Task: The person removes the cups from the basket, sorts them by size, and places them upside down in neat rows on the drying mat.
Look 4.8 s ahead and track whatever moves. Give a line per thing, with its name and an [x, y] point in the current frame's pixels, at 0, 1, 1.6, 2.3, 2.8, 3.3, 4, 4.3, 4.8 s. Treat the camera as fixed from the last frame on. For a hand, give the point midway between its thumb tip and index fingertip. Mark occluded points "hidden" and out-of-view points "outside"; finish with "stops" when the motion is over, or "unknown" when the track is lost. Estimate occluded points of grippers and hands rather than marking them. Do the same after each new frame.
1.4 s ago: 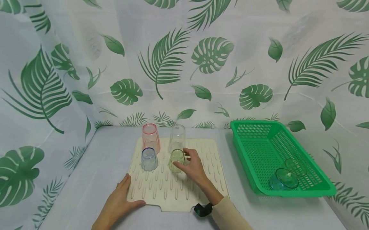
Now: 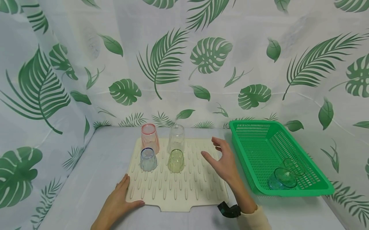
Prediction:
tall blue transparent cup: [282, 180] [282, 180] [282, 180] [282, 180] [282, 180] [279, 179] [274, 178] [269, 177] [268, 177]
right hand: [213, 145] [243, 146] [261, 148] [283, 154] [286, 161] [286, 166] [283, 168] [278, 169] [278, 173]

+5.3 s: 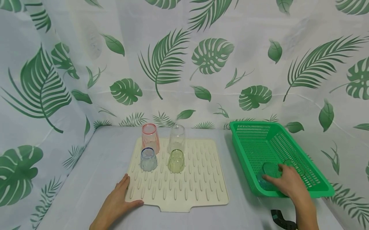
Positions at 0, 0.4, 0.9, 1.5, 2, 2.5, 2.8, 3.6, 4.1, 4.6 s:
tall blue transparent cup: [269, 176] [268, 170] [268, 161] [255, 156] [238, 157] [225, 159] [219, 161] [200, 170] [195, 173] [193, 176]
right hand: [278, 170] [277, 164] [276, 157] [263, 150] [245, 152] [231, 155] [224, 157] [205, 166] [200, 170] [200, 174]

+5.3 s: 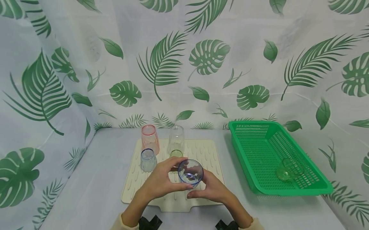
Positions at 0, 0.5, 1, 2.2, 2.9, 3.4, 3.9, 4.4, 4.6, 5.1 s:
tall blue transparent cup: [190, 174] [189, 171] [192, 169] [176, 166] [152, 177] [148, 179] stops
left hand: [196, 172] [193, 170] [189, 170] [150, 179] [145, 188] stops
right hand: [192, 180] [195, 178] [204, 169] [186, 161] [159, 171] [153, 173] [151, 174] [150, 174] [150, 175] [153, 171]

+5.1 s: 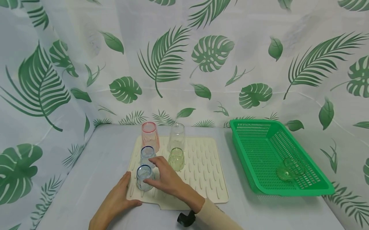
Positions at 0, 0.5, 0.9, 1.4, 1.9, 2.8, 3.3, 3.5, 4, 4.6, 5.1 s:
right hand: [153, 169] [162, 163] [172, 158] [180, 155] [189, 150] [211, 142] [226, 139] [231, 138] [241, 139] [251, 143] [269, 145]

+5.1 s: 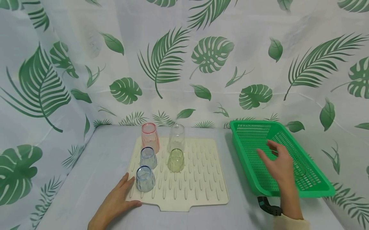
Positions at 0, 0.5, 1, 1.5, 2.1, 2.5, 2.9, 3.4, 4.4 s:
tall yellow-green transparent cup: [295, 170] [295, 170] [295, 170] [288, 170] [285, 169] [281, 169] [281, 164] [282, 154] [269, 151]
right hand: [269, 145] [281, 151] [287, 158] [290, 161] [295, 165] [290, 169] [292, 157] [291, 150] [277, 146]

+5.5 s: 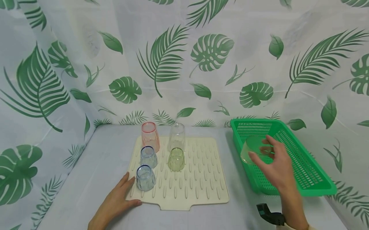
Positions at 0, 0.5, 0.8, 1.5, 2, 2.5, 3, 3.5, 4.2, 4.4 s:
tall yellow-green transparent cup: [254, 149] [240, 148] [230, 148] [211, 156] [199, 164] [197, 166] [196, 169] [195, 167] stops
left hand: [145, 189] [145, 189] [142, 177] [180, 162] [200, 164] [201, 166] [201, 168] [200, 166] [191, 167] [187, 168]
right hand: [263, 144] [248, 144] [237, 145] [216, 155] [205, 162] [203, 164] [202, 167] [199, 171] [204, 167] [205, 164]

